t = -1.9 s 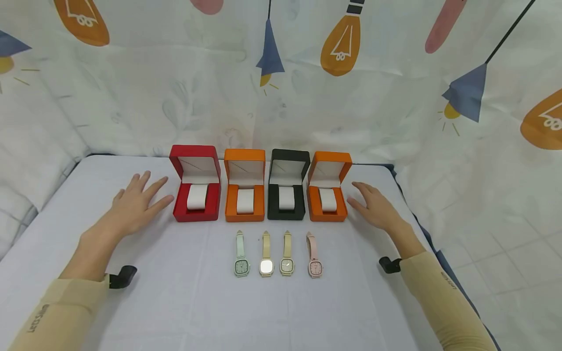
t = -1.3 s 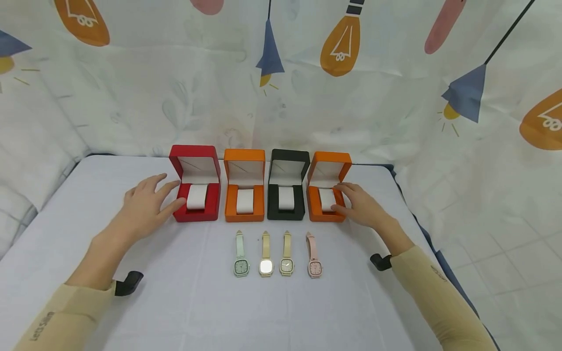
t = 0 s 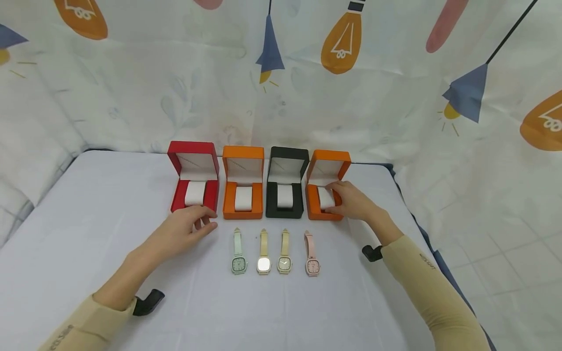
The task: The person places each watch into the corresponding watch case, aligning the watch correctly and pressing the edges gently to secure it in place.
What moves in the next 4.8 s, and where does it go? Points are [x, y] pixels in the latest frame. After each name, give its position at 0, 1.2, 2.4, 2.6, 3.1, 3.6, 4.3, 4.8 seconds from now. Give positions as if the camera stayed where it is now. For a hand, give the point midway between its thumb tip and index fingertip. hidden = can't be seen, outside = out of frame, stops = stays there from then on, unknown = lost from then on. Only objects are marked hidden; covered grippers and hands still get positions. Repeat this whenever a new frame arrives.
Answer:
mint green watch: [238, 260] [238, 260] [240, 261] [240, 261] [241, 261] [240, 261] [241, 261] [243, 250]
left hand: [205, 227] [227, 259] [228, 266] [227, 266] [229, 266] [230, 265] [231, 262] [232, 252]
right hand: [318, 201] [317, 200] [320, 197] [319, 196] [321, 192] stops

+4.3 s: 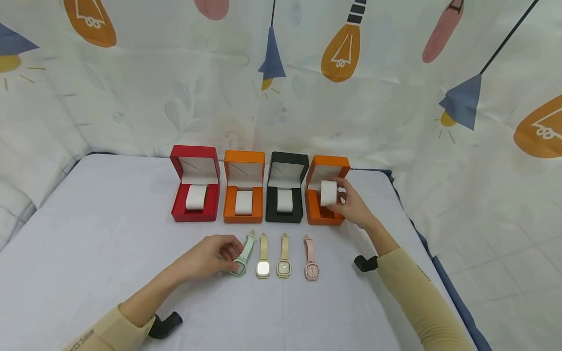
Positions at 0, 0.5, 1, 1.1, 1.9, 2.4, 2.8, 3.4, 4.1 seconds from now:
mint green watch: [241, 263] [243, 253] [245, 244] [244, 241] [246, 234] [249, 232] [254, 232] [259, 231] [261, 232]
white watch cushion: [328, 193] [325, 193] [321, 193] [319, 193] [306, 202] [295, 211] [287, 217] [278, 221] [275, 226]
left hand: [231, 264] [232, 255] [234, 243] [233, 239] [235, 231] [238, 230] [243, 230] [247, 228] [249, 228]
right hand: [321, 193] [320, 193] [316, 194] [315, 194] [300, 203] [290, 211] [281, 217] [272, 221] [269, 226]

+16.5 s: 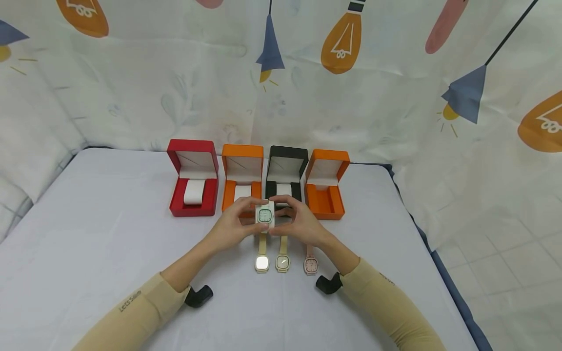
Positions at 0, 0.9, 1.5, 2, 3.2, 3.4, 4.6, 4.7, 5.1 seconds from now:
mint green watch: [264, 215] [265, 213] [270, 214] [279, 214] [314, 201] [318, 199] [329, 196] stops
white watch cushion: [266, 215] [265, 215] [270, 216] [278, 216] [311, 203] [316, 201] [327, 198] stops
right hand: [260, 217] [260, 215] [264, 216] [274, 216] [307, 203] [312, 201] [324, 196] stops

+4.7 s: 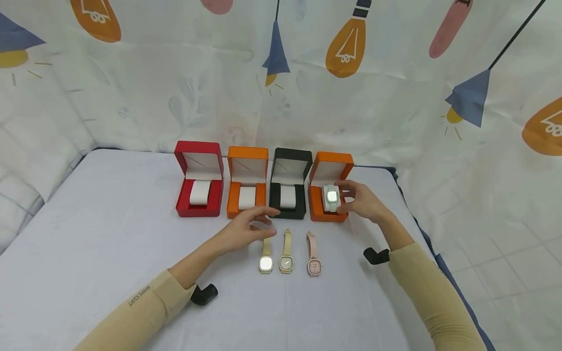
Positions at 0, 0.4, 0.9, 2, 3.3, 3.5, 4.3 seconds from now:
left hand: [268, 225] [269, 224] [273, 224] [290, 210] [317, 185] [318, 184] [321, 179]
right hand: [328, 198] [326, 198] [326, 198] [337, 189] [333, 154] stops

